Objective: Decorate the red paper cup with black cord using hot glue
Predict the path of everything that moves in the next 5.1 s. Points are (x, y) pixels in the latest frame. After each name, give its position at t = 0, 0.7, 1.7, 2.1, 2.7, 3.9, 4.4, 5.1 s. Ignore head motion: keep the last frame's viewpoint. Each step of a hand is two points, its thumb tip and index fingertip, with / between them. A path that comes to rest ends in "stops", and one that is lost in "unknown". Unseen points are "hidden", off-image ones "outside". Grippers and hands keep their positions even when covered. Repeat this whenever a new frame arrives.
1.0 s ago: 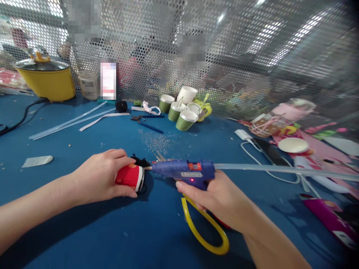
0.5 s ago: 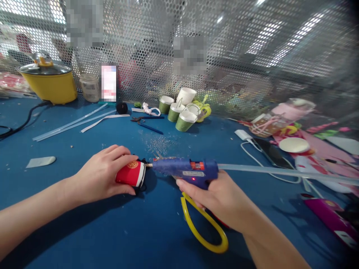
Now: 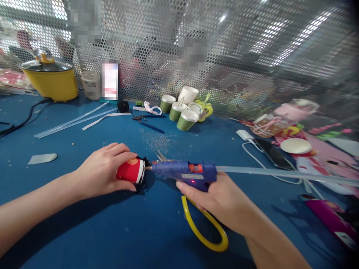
blue hot glue gun: (186, 173) (184, 176) (184, 178) (184, 178) (183, 177) (181, 172) (182, 172) (191, 165)
right hand: (179, 183)/(196, 201) (176, 186)/(187, 201) (177, 187)/(186, 199) (177, 189)/(182, 197) (176, 188)/(185, 200) (174, 182)/(190, 198) (174, 181)/(184, 194) (178, 176)/(194, 194)

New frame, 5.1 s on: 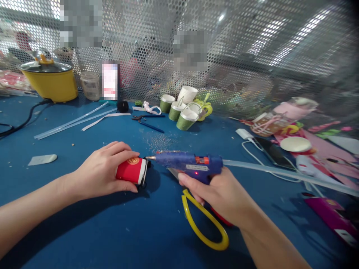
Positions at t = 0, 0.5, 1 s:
right hand: (178, 175)/(194, 193) (182, 178)/(188, 189) (180, 177)/(192, 193)

